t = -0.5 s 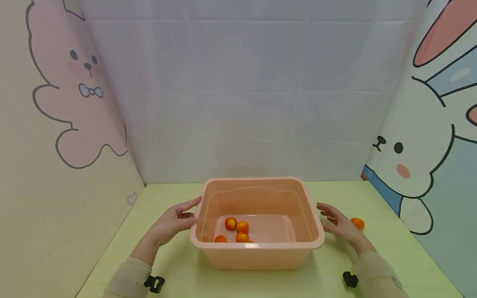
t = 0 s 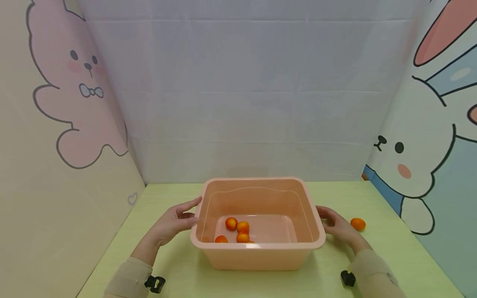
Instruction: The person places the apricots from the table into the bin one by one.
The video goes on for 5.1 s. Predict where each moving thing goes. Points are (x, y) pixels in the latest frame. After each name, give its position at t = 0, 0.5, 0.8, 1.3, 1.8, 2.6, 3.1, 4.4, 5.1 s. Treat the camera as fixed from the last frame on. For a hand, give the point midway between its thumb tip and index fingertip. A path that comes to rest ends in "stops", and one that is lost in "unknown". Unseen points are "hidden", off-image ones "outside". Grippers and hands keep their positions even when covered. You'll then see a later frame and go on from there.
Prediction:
red-orange apricot: hidden hidden (322, 221) (324, 209) (331, 188) (302, 146) (267, 153) (233, 201) (229, 215)
right hand: (314, 216) (314, 220) (316, 220) (323, 208) (330, 188) (302, 148) (266, 155) (232, 201) (227, 216)

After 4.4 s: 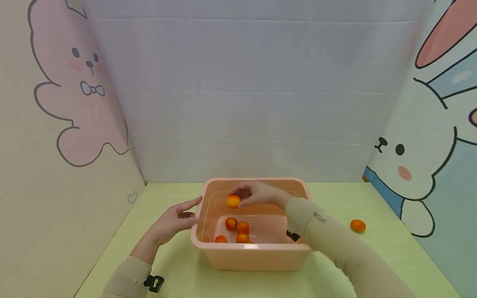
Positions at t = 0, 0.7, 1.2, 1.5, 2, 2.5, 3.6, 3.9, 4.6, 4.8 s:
red-orange apricot: (233, 201) (228, 215) (233, 230) stops
right hand: (232, 201) (227, 216) (225, 215) (228, 207) (254, 180) (293, 177) (349, 202) (356, 205) (357, 215) (358, 217)

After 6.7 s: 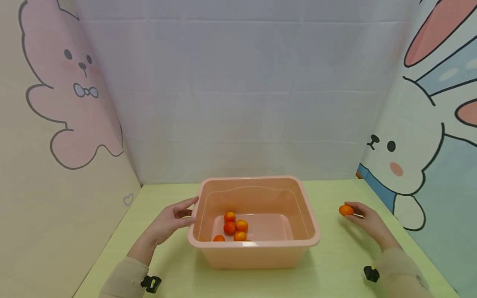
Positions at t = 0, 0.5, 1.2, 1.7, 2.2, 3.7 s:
orange apricot: (346, 210) (335, 189) (308, 152) (272, 151) (247, 170) (251, 219)
right hand: (343, 210) (334, 189) (306, 153) (270, 152) (245, 172) (249, 204)

